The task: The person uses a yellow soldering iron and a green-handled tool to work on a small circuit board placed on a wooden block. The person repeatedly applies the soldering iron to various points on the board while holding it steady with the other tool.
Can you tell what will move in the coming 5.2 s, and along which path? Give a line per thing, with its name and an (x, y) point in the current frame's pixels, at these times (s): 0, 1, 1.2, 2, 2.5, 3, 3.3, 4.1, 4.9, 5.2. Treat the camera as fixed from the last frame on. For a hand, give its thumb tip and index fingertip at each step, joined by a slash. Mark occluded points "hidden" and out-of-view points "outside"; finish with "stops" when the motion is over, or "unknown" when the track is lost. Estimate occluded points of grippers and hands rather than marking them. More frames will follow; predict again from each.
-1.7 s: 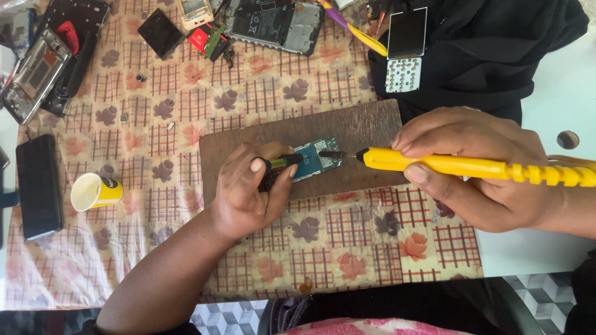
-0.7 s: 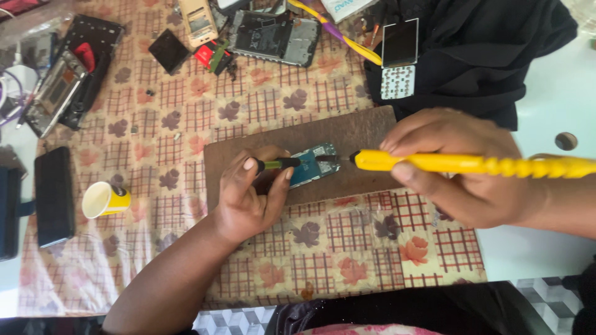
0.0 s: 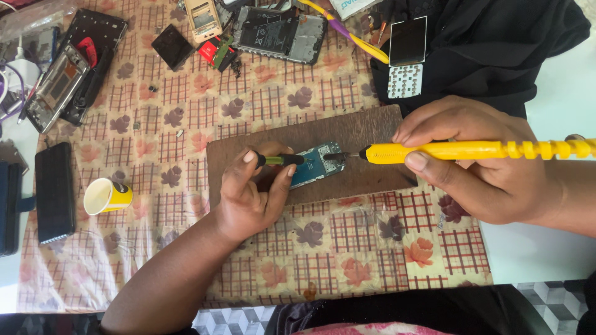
yellow soldering iron: (461, 151) (466, 127) (458, 133) (458, 150) (452, 169) (457, 152) (457, 151) (454, 145) (455, 157) (453, 157)
right hand: (417, 157)/(410, 140) (428, 142)/(421, 126) (414, 147)/(409, 133) (417, 159)/(413, 139) (405, 179)/(405, 157) (419, 160)/(416, 137) (414, 163)/(413, 140) (419, 155)/(419, 133) (418, 165)/(415, 140) (421, 165)/(417, 141)

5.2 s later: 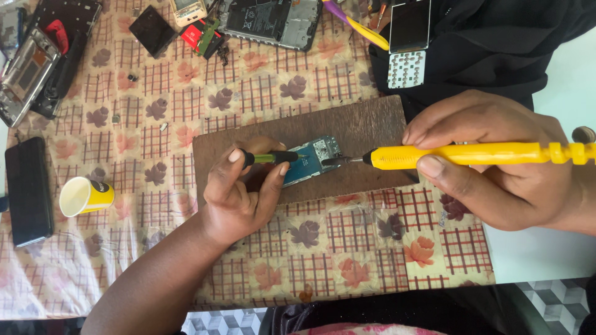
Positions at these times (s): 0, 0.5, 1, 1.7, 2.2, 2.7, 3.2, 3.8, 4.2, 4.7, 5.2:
right hand: (429, 163)/(426, 137) (425, 158)/(419, 135) (423, 161)/(420, 139) (416, 167)/(413, 143) (435, 156)/(432, 134) (430, 162)/(428, 136) (426, 167)/(424, 140) (431, 166)/(428, 143) (428, 164)/(425, 140) (424, 165)/(424, 143) (425, 169)/(423, 146)

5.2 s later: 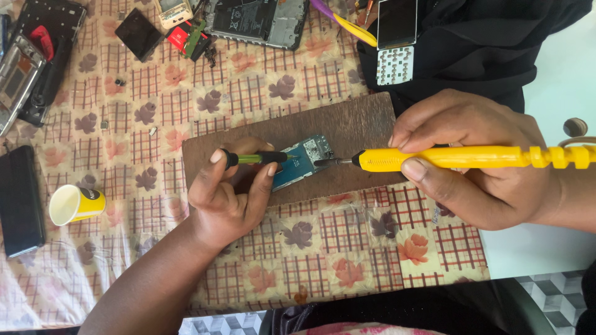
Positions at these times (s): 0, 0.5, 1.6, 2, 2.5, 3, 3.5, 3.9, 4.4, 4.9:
yellow soldering iron: (457, 157) (457, 156) (456, 159) (458, 154) (457, 155) (455, 167) (457, 165) (459, 163) (456, 169) (456, 172)
right hand: (413, 168)/(411, 145) (417, 170)/(413, 144) (412, 171)/(410, 148) (426, 159)/(422, 138) (418, 165)/(415, 144) (413, 177)/(410, 151) (424, 172)/(420, 148) (427, 166)/(425, 143) (419, 177)/(418, 152) (415, 181)/(417, 155)

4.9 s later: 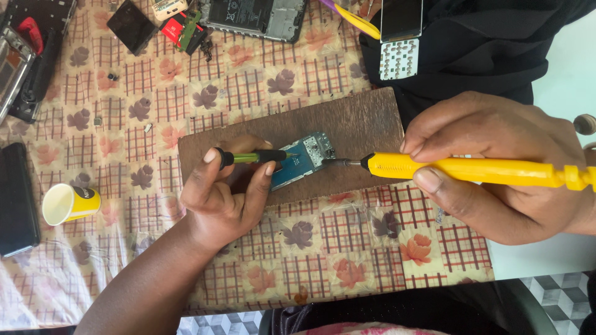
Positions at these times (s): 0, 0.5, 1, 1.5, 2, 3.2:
yellow soldering iron: (468, 169) (471, 158) (471, 165) (474, 171) (473, 175) (471, 147)
right hand: (423, 178)/(426, 151) (435, 159)/(435, 135) (429, 172)/(429, 145) (427, 178)/(426, 152) (424, 181)/(427, 154) (438, 152)/(434, 129)

